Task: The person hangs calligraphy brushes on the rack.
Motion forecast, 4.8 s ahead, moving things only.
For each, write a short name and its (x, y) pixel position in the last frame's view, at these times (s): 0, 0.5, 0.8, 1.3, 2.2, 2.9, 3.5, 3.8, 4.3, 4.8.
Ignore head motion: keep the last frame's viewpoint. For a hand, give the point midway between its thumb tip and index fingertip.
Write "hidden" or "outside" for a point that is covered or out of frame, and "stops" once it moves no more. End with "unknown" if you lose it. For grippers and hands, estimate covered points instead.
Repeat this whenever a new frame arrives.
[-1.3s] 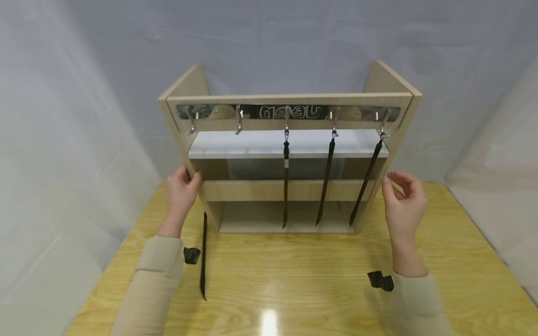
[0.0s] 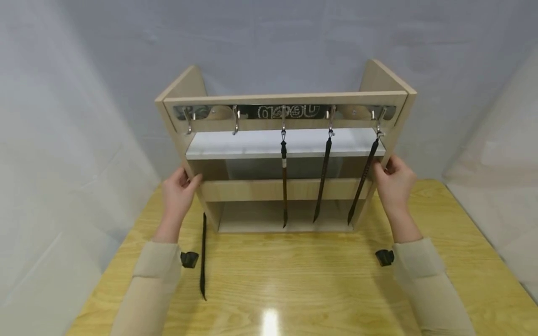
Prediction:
black calligraphy brush: hidden (173, 246) (173, 246) (173, 246) (173, 247) (166, 234) (163, 210) (175, 208) (199, 203) (230, 194)
left hand: (195, 172) (177, 194) (161, 210) (165, 231) (170, 245) (163, 236) (165, 219) (177, 219) (198, 217) (223, 210)

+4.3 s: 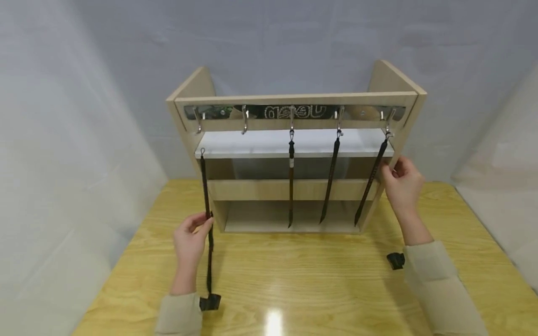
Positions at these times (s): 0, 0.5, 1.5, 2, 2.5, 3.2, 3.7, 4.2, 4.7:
black calligraphy brush: (207, 202) (238, 193) (238, 185) (241, 187) (249, 185) (253, 181) stops
left hand: (206, 215) (231, 208) (232, 201) (237, 202) (245, 198) (247, 198) (234, 205) (213, 218) (204, 231)

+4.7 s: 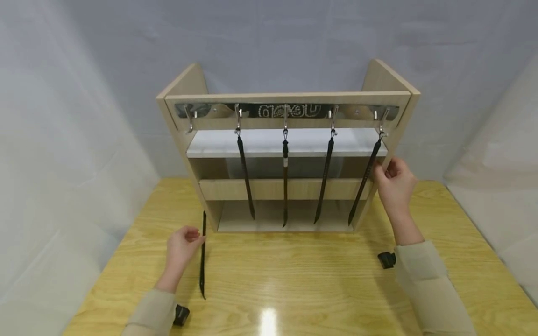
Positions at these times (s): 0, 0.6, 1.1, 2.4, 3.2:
black calligraphy brush: (203, 255) (203, 255) (201, 256) (173, 209) hidden
left hand: (197, 232) (201, 243) (198, 245) (172, 212) unknown

